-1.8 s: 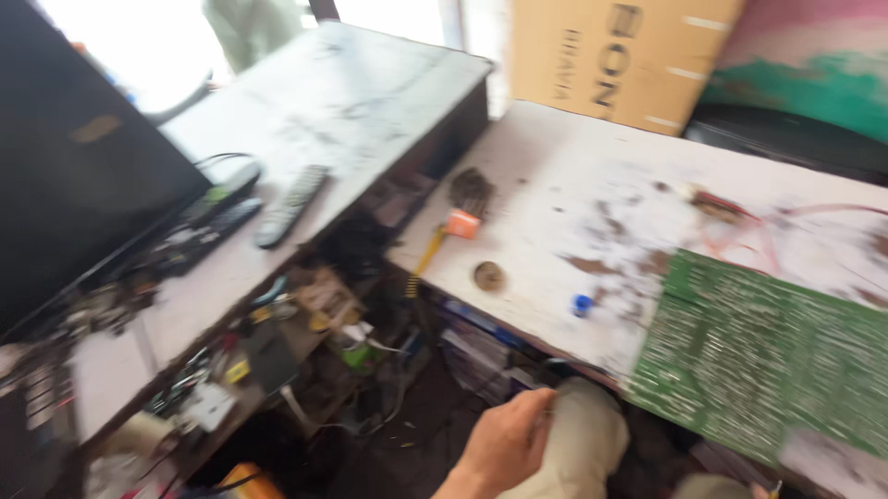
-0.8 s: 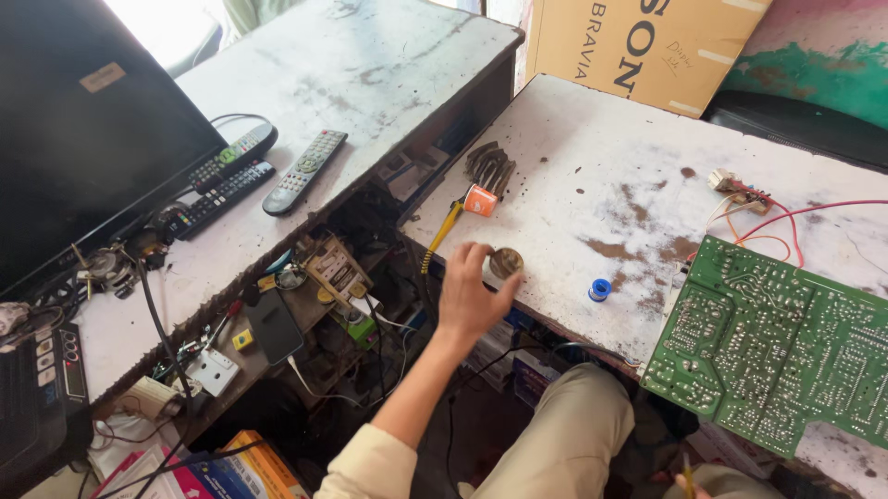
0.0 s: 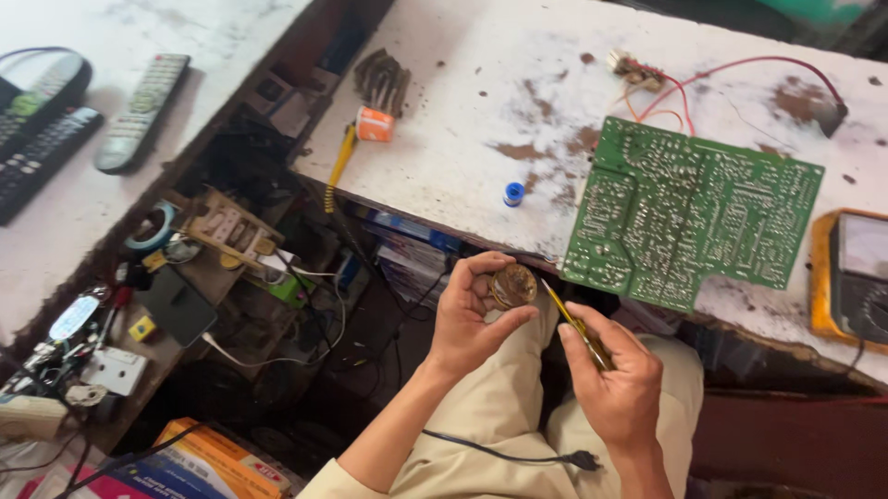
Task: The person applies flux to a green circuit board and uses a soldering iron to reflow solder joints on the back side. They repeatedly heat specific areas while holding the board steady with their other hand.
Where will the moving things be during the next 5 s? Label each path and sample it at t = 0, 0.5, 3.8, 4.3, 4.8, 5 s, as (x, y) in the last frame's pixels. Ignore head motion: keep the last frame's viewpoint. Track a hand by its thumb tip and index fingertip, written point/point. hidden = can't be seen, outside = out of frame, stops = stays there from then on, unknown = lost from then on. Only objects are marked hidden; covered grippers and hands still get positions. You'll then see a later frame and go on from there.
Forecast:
small round flux tin: (512, 287) (527, 300) hidden hidden (469, 205) (469, 205)
yellow screwdriver: (580, 328) (573, 335) hidden hidden (397, 255) (521, 247)
left hand: (530, 313)/(505, 266) (541, 319)/(526, 279) unknown

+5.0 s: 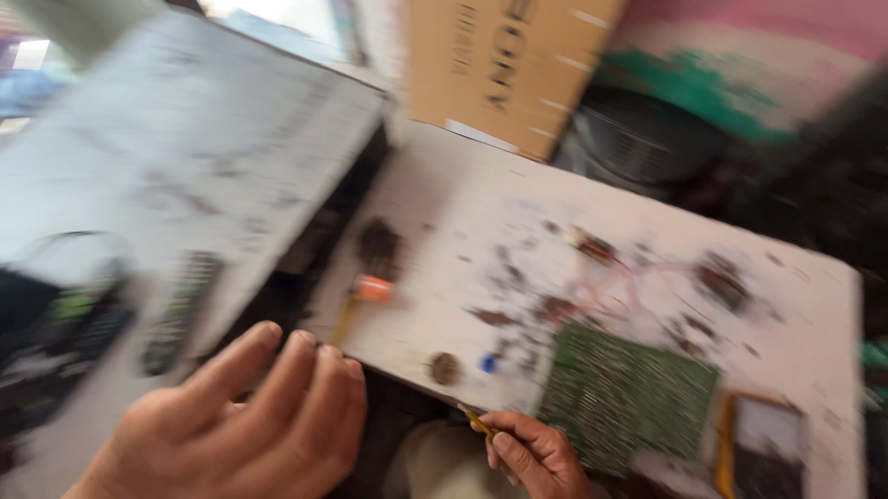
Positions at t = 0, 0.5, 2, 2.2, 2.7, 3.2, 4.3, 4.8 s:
yellow screwdriver: (481, 427) outside (621, 468) stops
left hand: (328, 396)/(330, 379) outside/(512, 456) (501, 447)/(503, 428) stops
right hand: (502, 438)/(481, 426) outside (616, 466)/(622, 449) (615, 459)/(621, 443) (613, 454)/(619, 440) (613, 461)/(621, 447) stops

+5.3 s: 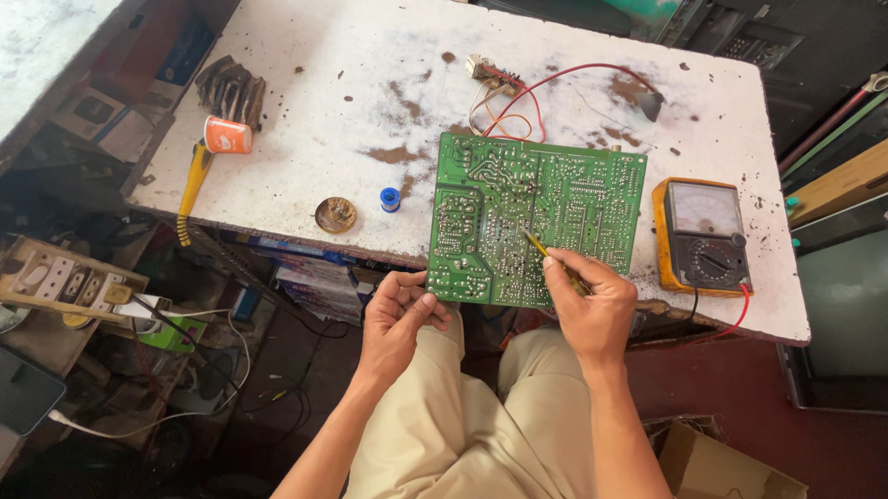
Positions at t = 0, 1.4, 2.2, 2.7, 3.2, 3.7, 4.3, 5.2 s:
yellow screwdriver: (556, 265) (671, 269) (648, 248) (642, 246) (641, 259) stops
yellow-handled soldering iron: (197, 172) (197, 172) (197, 172) (197, 172) (197, 172) (197, 172) (196, 205) (408, 258)
left hand: (430, 296)/(430, 278) (418, 316)/(407, 293) (398, 316)/(391, 301) (371, 312)/(363, 297) (343, 314)/(332, 301) (211, 247)/(167, 243) (214, 247)/(192, 255) (413, 403)/(404, 387)
right hand: (551, 260)/(554, 246) (659, 276)/(667, 266) (640, 243)/(650, 237) (649, 251)/(659, 245) (594, 340)/(599, 326) (581, 363)/(581, 356) (448, 358)/(448, 334) (399, 246)/(394, 238)

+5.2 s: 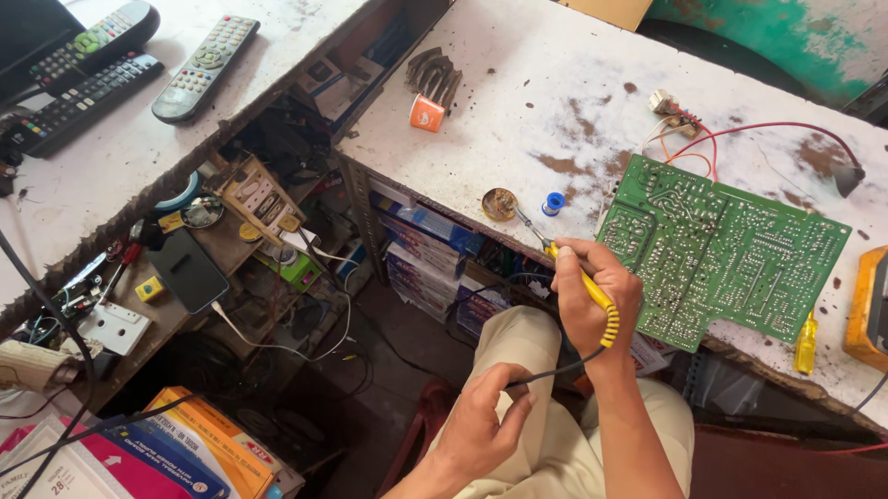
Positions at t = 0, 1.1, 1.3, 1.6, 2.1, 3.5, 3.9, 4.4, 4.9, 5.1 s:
yellow-handled soldering iron: (569, 263) (711, 412) (749, 446) (821, 477) (819, 463) (685, 389) (733, 401) (787, 431) (774, 389) (769, 377)
small blue solder wire spool: (554, 204) (554, 204) (554, 204) (554, 204) (554, 215) (597, 367) (610, 359) (608, 293) (642, 260) (645, 259)
left hand: (530, 401)/(526, 383) outside/(502, 491) outside (527, 301)/(526, 280) (557, 232)/(557, 210) (600, 387)/(620, 365) (629, 360)/(633, 351) (641, 292)/(641, 281) (665, 262)/(669, 255) (666, 260)/(670, 255)
right hand: (568, 249)/(560, 241) (732, 403)/(725, 420) (771, 436)/(754, 439) (856, 472)/(813, 462) outside/(834, 462) (655, 387)/(672, 393) (711, 416)/(720, 394) (827, 455)/(803, 414) (791, 389)/(784, 377) (786, 374)/(778, 363)

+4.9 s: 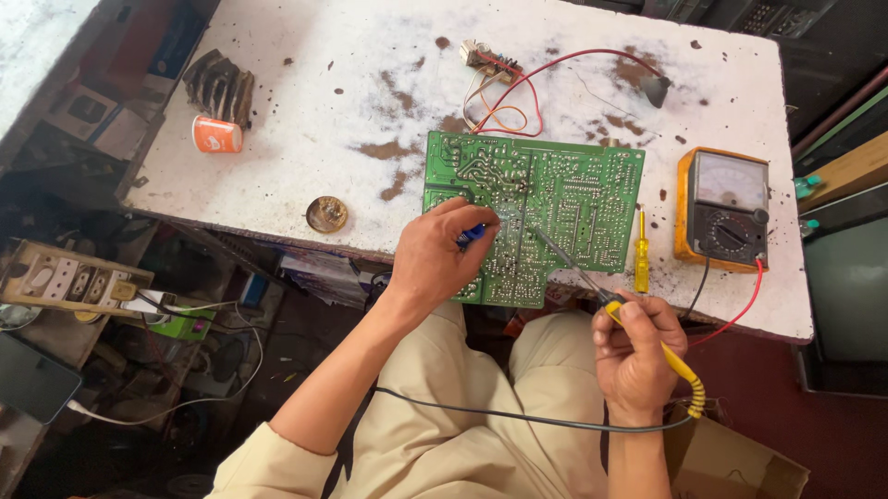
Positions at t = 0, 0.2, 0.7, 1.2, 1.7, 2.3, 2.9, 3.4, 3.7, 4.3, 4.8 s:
yellow-handled soldering iron: (620, 313) (614, 304) (604, 294) (602, 293) (600, 293) (609, 298) (598, 297) stops
right hand: (631, 309)/(625, 300) (625, 298)/(618, 289) (618, 287)/(607, 280) unknown

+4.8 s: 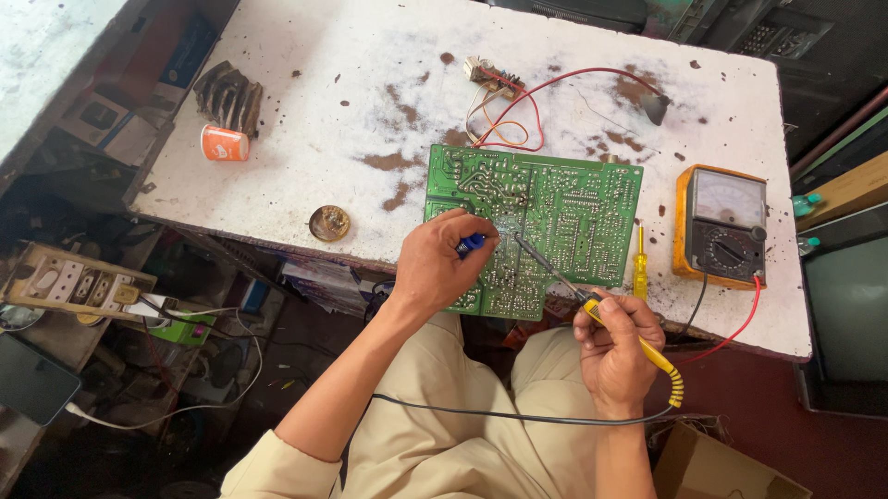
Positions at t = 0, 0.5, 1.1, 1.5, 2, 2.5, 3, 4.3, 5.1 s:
yellow-handled soldering iron: (597, 309) (597, 312) (595, 311) (595, 312) (594, 313) (594, 314) (595, 315) (601, 324) (588, 331)
right hand: (610, 305)/(602, 300) (611, 307)/(604, 301) (610, 307)/(601, 301) (608, 308)/(601, 302) (609, 308)/(601, 302) (609, 308)/(601, 302) (609, 310)/(601, 304) (614, 321)/(608, 310) (581, 323)/(587, 305)

